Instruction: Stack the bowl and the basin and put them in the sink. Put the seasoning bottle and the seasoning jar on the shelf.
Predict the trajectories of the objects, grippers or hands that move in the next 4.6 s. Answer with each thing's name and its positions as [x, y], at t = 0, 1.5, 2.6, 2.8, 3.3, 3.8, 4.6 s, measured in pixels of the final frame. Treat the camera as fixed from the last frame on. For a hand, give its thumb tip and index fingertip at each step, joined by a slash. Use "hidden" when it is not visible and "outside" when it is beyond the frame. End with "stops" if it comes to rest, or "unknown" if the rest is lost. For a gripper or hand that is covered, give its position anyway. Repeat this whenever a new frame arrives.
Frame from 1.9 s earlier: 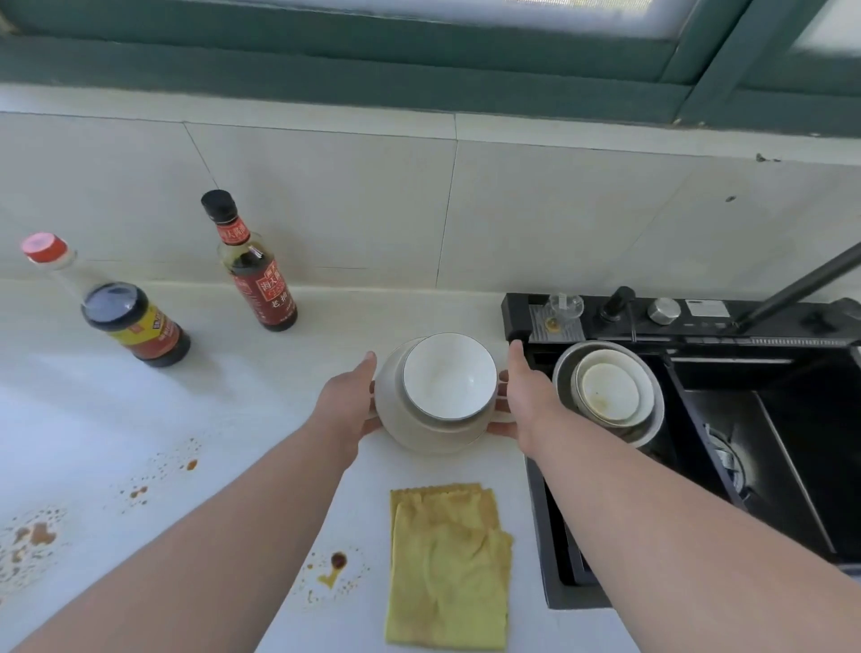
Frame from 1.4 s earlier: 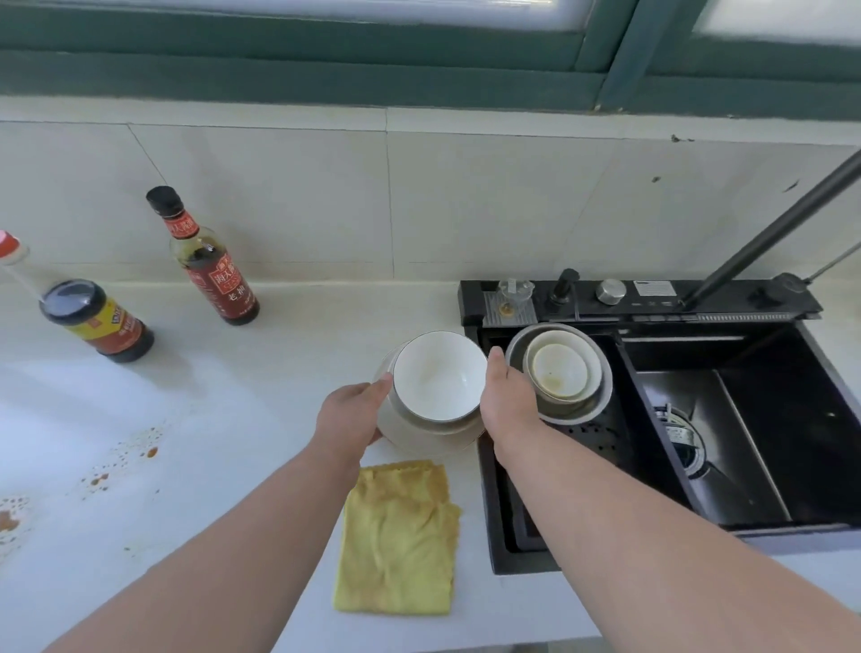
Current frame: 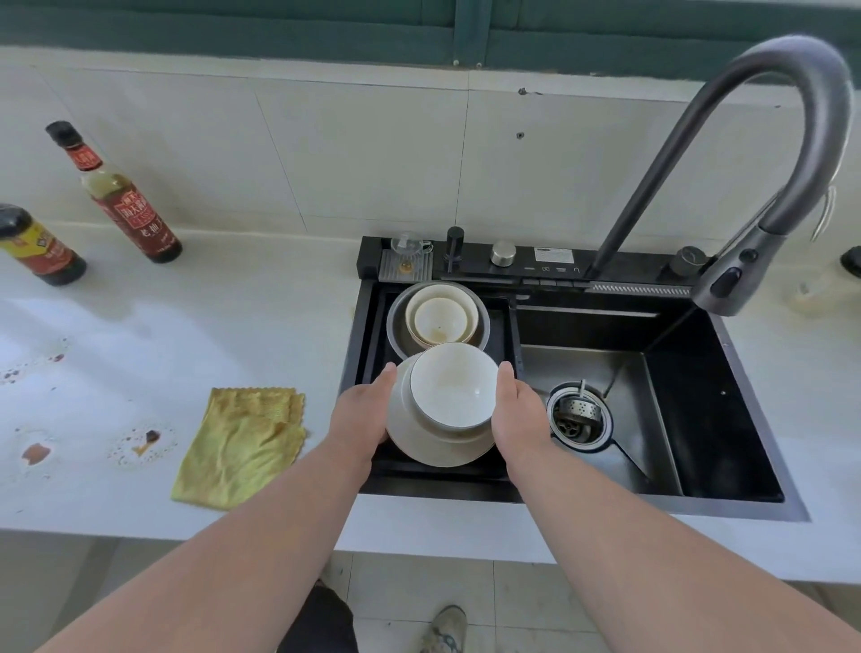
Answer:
white plate: [439, 423] [363, 399] [363, 399] [363, 399] [363, 399] [363, 399] hidden
red-capped sauce bottle with yellow label: [30, 242] [30, 242] [43, 242] [45, 242] [103, 238] [360, 321] outside
black-capped bottle with red label: [124, 202] [124, 202] [124, 202] [129, 205] [198, 222] [515, 382] outside
left hand: [393, 363]/[389, 398] outside [20, 229]/outside [32, 235]/[7, 224] [70, 229]/[53, 209] [344, 379]/[326, 332] outside
right hand: [511, 366]/[492, 391] [229, 307]/[219, 321] [64, 185]/[128, 160] [90, 208]/[98, 177] [139, 213]/[143, 180] [440, 420]/[493, 358] outside

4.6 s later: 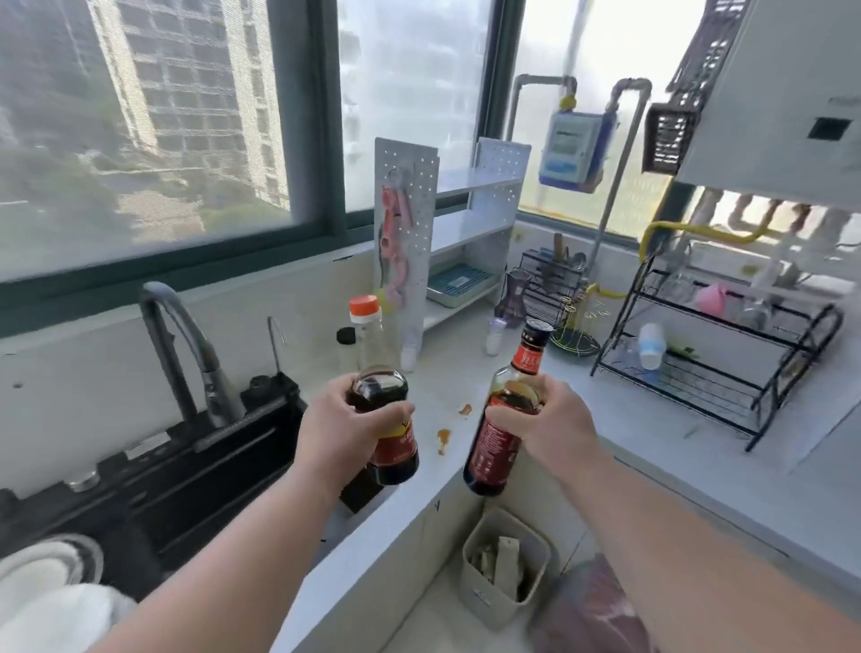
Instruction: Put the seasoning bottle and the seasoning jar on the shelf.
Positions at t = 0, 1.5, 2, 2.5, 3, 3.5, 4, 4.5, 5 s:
red-capped sauce bottle with yellow label: [383, 401] [424, 85] [409, 121] [403, 137] [402, 127] stops
black-capped bottle with red label: [506, 417] [478, 116] [436, 128] [435, 137] [435, 128] stops
small clear seasoning jar: [409, 355] [409, 355] [409, 355] [409, 355] [409, 355] [409, 355] [409, 355] [412, 350] [460, 282]
small clear seasoning jar: [495, 335] [495, 335] [495, 335] [495, 335] [495, 335] [495, 335] [495, 335] [494, 333] [501, 261]
left hand: [410, 411]/[390, 388] [449, 81]/[426, 76] [431, 125]/[409, 113] [427, 138]/[401, 131] [430, 111]/[400, 103] [433, 217]/[422, 218] [423, 330]/[392, 323] [427, 345]/[411, 337] [474, 272]/[461, 264]
right hand: [487, 413]/[512, 383] [474, 98]/[481, 100] [434, 115]/[443, 108] [433, 122]/[443, 117] [452, 124]/[460, 126] [485, 233]/[484, 232] [503, 306]/[511, 306] [489, 332]/[497, 328] [495, 255]/[504, 255]

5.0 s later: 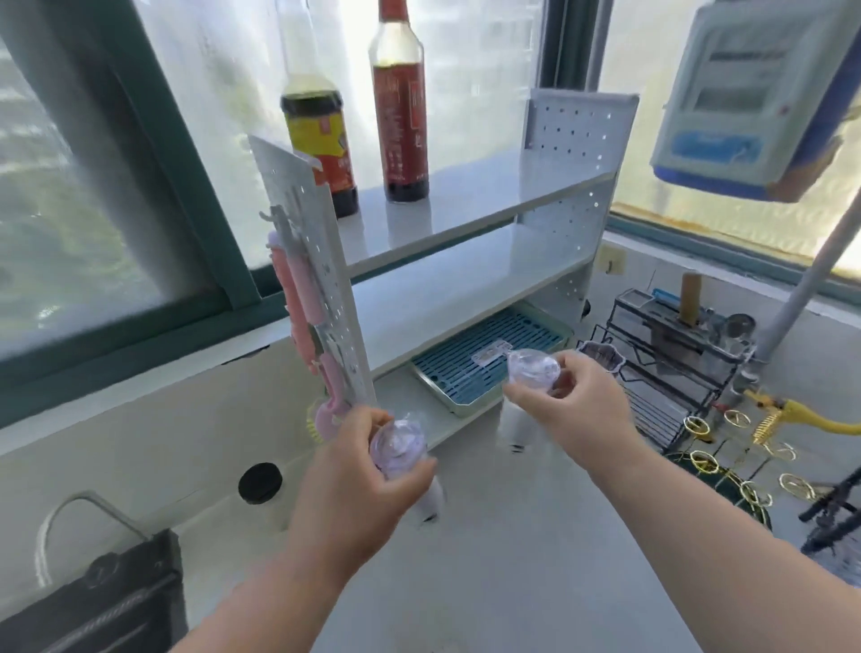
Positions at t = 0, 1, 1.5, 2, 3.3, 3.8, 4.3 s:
small clear seasoning jar: [408, 467] [327, 148] [325, 167] [316, 152] stops
small clear seasoning jar: [525, 399] [399, 129] [384, 157] stops
black-lidded spice jar: [268, 495] [268, 495] [268, 495] [268, 495] [255, 508] [324, 442] [462, 118]
left hand: [430, 460]/[399, 438] [349, 129]/[306, 110] [353, 146]/[297, 130] [306, 104]/[243, 65] [80, 610]/[101, 602] [184, 444]/[214, 445] [173, 309]/[205, 319]
right hand: [508, 390]/[533, 387] [369, 122]/[404, 117] [353, 140]/[393, 144] [409, 69]/[424, 64] [238, 516]/[260, 482] [309, 441]/[344, 385] [447, 80]/[492, 54]

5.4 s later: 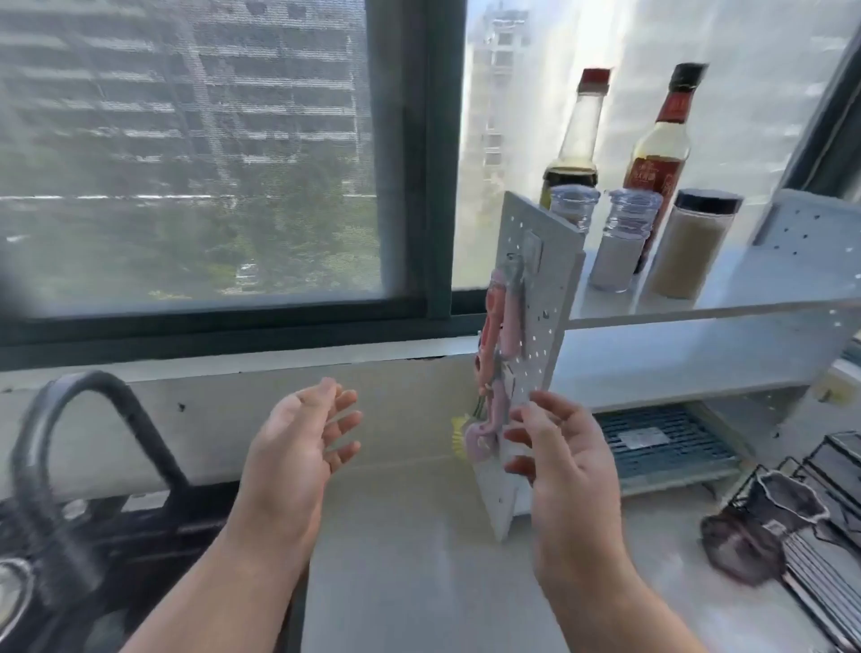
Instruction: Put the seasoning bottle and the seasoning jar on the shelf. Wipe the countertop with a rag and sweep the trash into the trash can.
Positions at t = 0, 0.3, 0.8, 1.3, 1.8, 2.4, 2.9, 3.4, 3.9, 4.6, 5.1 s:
left hand: [324, 387]/[344, 391] [90, 508]/[125, 498] outside unknown
right hand: [528, 413]/[526, 400] [358, 502]/[329, 500] outside outside outside outside outside outside outside outside outside

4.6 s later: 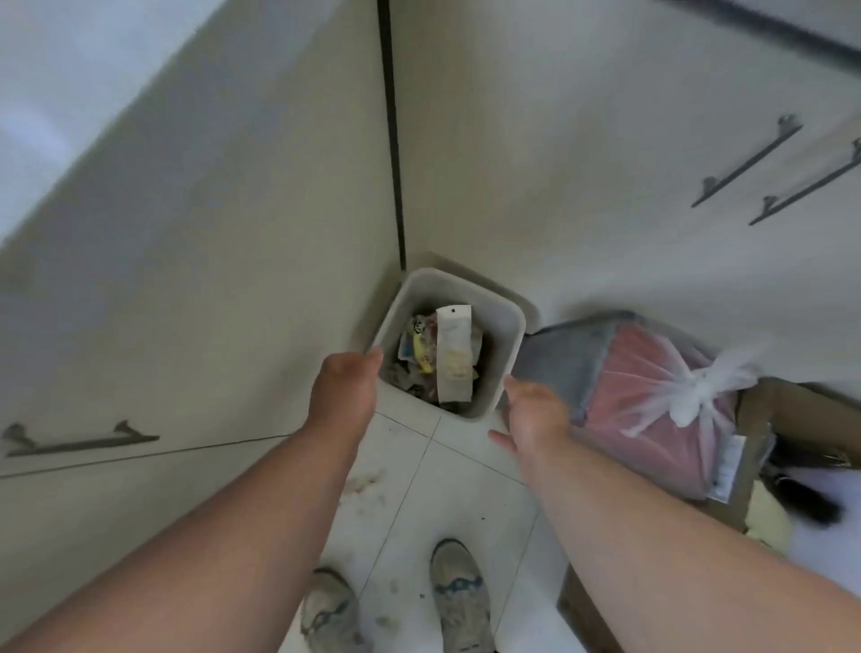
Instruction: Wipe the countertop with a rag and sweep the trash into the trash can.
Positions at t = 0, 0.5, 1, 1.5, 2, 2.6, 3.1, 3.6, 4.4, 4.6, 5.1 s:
light gray trash can: [445, 343] [448, 350] [490, 357] hidden hidden hidden hidden hidden hidden hidden hidden
left hand: [379, 350]/[371, 378] [393, 376]/[390, 372] [335, 446]/[319, 426] unknown
right hand: [501, 378]/[502, 387] [499, 404]/[485, 388] [641, 443]/[611, 419] unknown

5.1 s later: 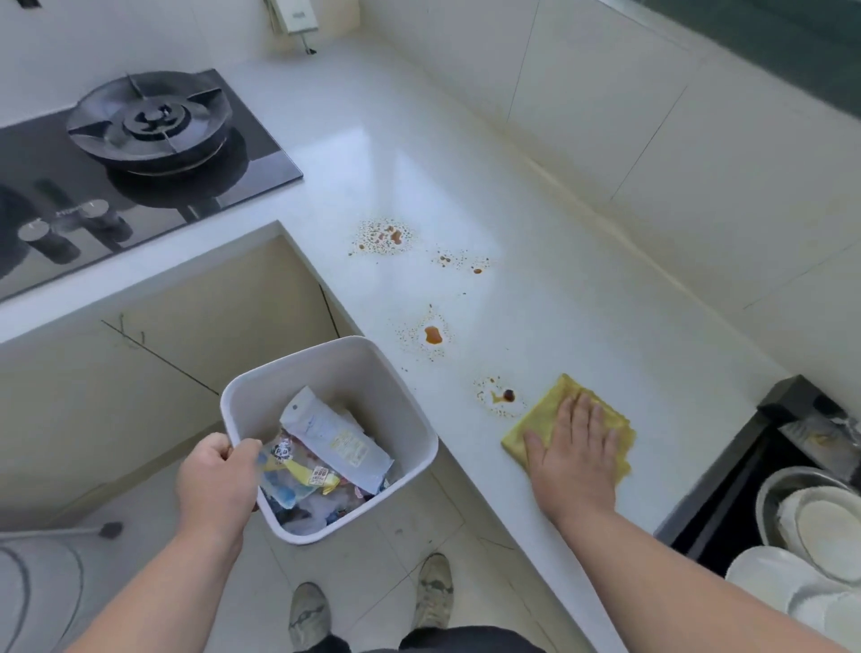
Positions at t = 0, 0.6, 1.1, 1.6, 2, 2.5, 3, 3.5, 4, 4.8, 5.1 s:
light gray trash can: [328, 439] [333, 452] [359, 443] [324, 430] [330, 412] [326, 403] [306, 373] [261, 316] [268, 304] stops
yellow rag: [569, 431] [528, 379] [459, 366] [348, 398] [435, 270] [387, 321] [348, 304] [436, 238] [366, 242] [389, 208] [328, 254]
left hand: [253, 451]/[231, 467] [264, 467]/[254, 478] [292, 459]/[282, 470] [276, 448]/[264, 458] [271, 438]/[262, 446] [259, 423]/[249, 427] [242, 371]/[225, 370] [200, 319]/[186, 321] [213, 312]/[199, 313] [205, 308]/[192, 310] [214, 309]/[198, 311]
right hand: [538, 426]/[575, 398] [500, 392]/[519, 349] [435, 386]/[432, 349] [364, 371]/[361, 383] [442, 267]/[438, 268] [374, 337]/[369, 307] [352, 278]/[341, 294] [432, 212]/[417, 217] [346, 244]/[343, 230] [378, 213]/[372, 210] [321, 263]/[293, 251]

